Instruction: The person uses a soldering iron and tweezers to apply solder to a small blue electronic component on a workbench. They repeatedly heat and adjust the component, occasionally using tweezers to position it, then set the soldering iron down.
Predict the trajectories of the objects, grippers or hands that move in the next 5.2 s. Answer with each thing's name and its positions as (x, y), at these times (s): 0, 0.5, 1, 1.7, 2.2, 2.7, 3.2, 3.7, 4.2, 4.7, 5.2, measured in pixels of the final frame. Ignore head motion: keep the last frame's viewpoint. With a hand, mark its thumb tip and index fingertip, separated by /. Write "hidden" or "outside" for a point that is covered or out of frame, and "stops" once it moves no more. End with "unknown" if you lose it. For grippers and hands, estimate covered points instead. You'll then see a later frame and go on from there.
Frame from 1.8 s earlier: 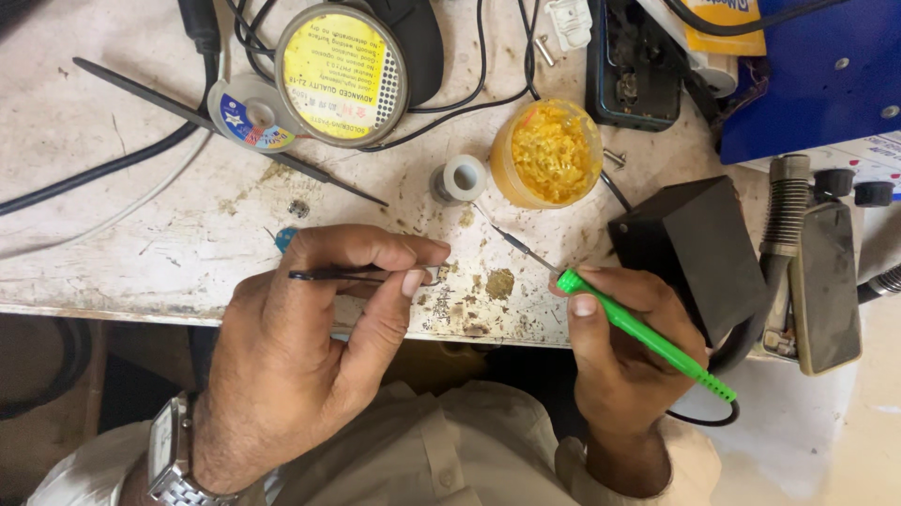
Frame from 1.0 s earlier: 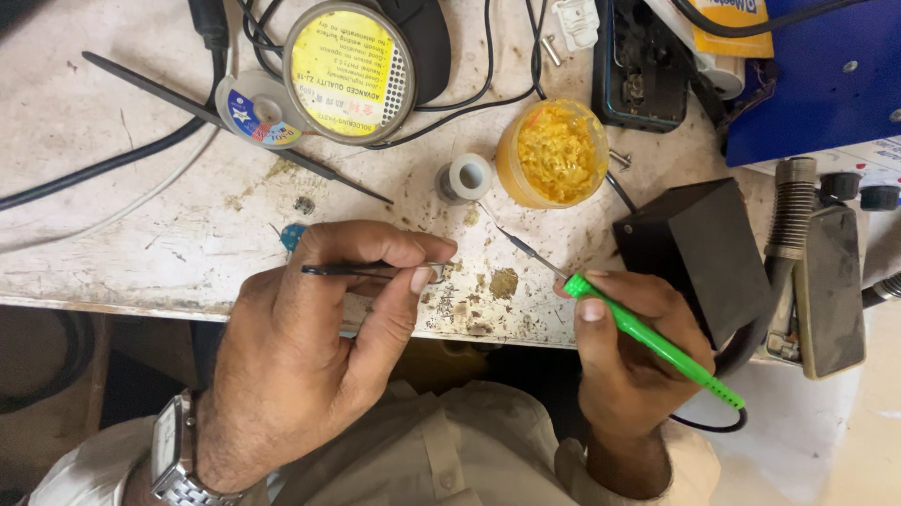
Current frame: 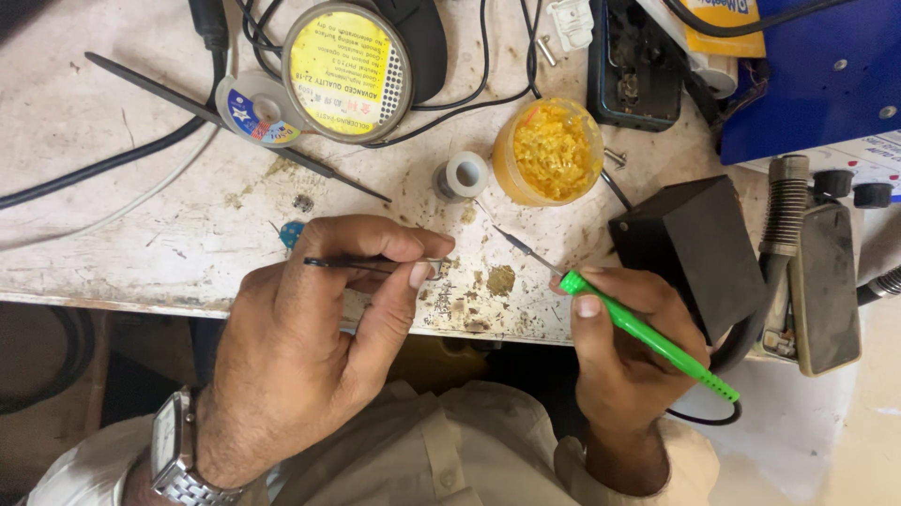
green soldering iron: (621, 318) (620, 313) (624, 322) (625, 328) (636, 342) (609, 327) stops
right hand: (583, 292)/(592, 281) (581, 288)/(590, 276) (589, 302)/(593, 293) (598, 310)/(598, 302) (595, 321)/(594, 308) (571, 316)/(571, 301) (561, 318)/(566, 300) stops

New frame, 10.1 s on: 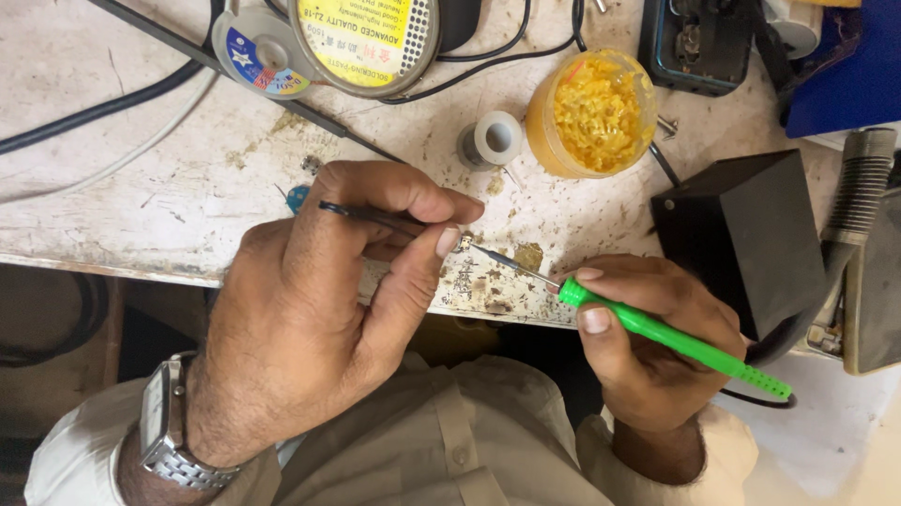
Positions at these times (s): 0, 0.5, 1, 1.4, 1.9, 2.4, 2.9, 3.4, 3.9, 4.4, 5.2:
green soldering iron: (632, 320) (632, 321) (634, 323) (633, 323) (632, 323) (643, 325) (682, 322) (668, 313) (674, 313) (678, 318) (651, 332)
black tweezers: (389, 218) (387, 219) (388, 219) (388, 219) (390, 216) (388, 217) (366, 216) (218, 219) (121, 227) (306, 215) (340, 226)
small blue circuit board: (296, 198) (296, 198) (296, 198) (296, 198) (296, 198) (296, 198) (296, 198) (296, 198) (296, 198) (357, 216) (378, 229)
left hand: (435, 237)/(420, 189) (435, 236)/(415, 189) (435, 237)/(415, 191) (435, 238)/(415, 191) (435, 237)/(419, 189) (433, 236)/(416, 188) (419, 228)/(395, 192) (293, 204)/(245, 168) (176, 224)/(139, 188) (313, 226)/(306, 206) (352, 252)/(342, 209)
right hand: (589, 300)/(594, 284) (588, 299)/(593, 286) (588, 301)/(595, 284) (587, 303)/(597, 282) (588, 304)/(594, 282) (601, 307)/(605, 290) (653, 301)/(653, 284) (634, 290)/(634, 277) (642, 290)/(650, 271) (643, 293)/(648, 275) (601, 309)/(621, 284)

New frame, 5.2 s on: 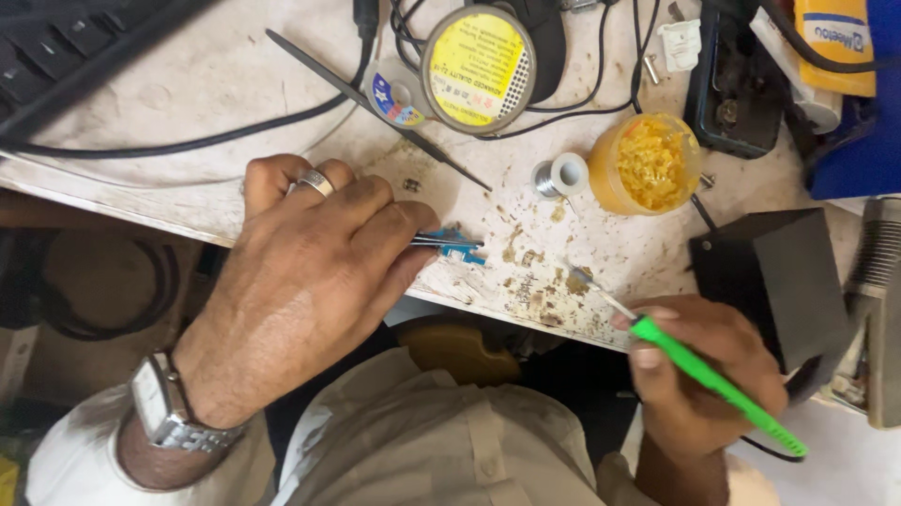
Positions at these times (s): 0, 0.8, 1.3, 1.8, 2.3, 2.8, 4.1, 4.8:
green soldering iron: (687, 361) (620, 360) (619, 355) (617, 350) (615, 350) (612, 348) (603, 348) (599, 351)
black tweezers: (422, 240) (458, 241) (460, 242) (457, 241) (456, 242) (452, 242) stops
left hand: (429, 264)/(426, 226) (454, 269)/(433, 224) (452, 260)/(427, 232) (448, 260)/(425, 228) (449, 258)/(424, 228) (440, 258)/(421, 228) stops
right hand: (640, 337)/(660, 316) (568, 331)/(589, 307) (566, 328)/(589, 301) (565, 323)/(586, 298) (562, 324)/(585, 297) (559, 323)/(580, 297) (551, 323)/(572, 296) (550, 324)/(570, 297)

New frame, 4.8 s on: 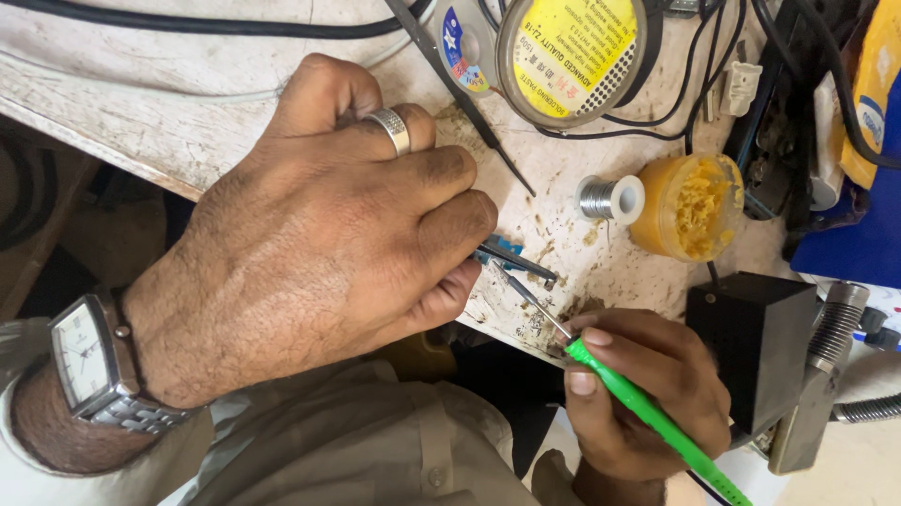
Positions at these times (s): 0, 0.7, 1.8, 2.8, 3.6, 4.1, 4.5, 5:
green soldering iron: (631, 398) (773, 327) (639, 392) (637, 391) (634, 389) stops
black tweezers: (494, 252) (440, 241) (489, 242) (489, 251) stops
small blue circuit board: (494, 253) (461, 246) (486, 251) stops
left hand: (479, 269)/(461, 224) (444, 279)/(424, 218) (480, 268)/(466, 212) (478, 264)/(465, 217) (475, 266)/(459, 219) stops
right hand: (576, 356)/(604, 333) (730, 276)/(741, 270) (587, 355)/(610, 329) (583, 355)/(605, 336) (577, 355)/(602, 333) stops

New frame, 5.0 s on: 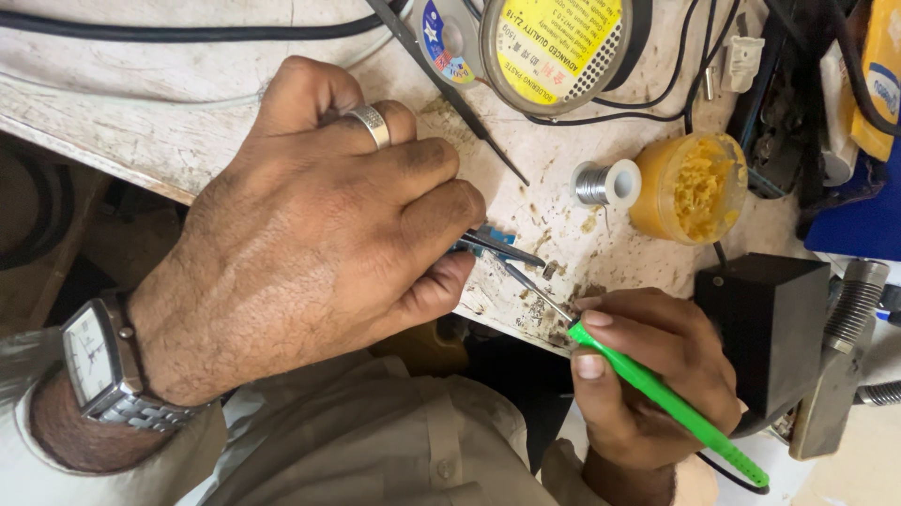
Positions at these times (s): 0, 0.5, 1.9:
green soldering iron: (635, 375) (693, 384) (755, 316)
black tweezers: (481, 240) (483, 223) (380, 103)
small blue circuit board: (486, 242) (497, 242) (412, 190)
left hand: (469, 255)/(450, 211) (467, 243)/(476, 188) (367, 170)/(364, 92)
right hand: (577, 341)/(605, 316) (659, 357)/(687, 338) (776, 410)/(773, 383)

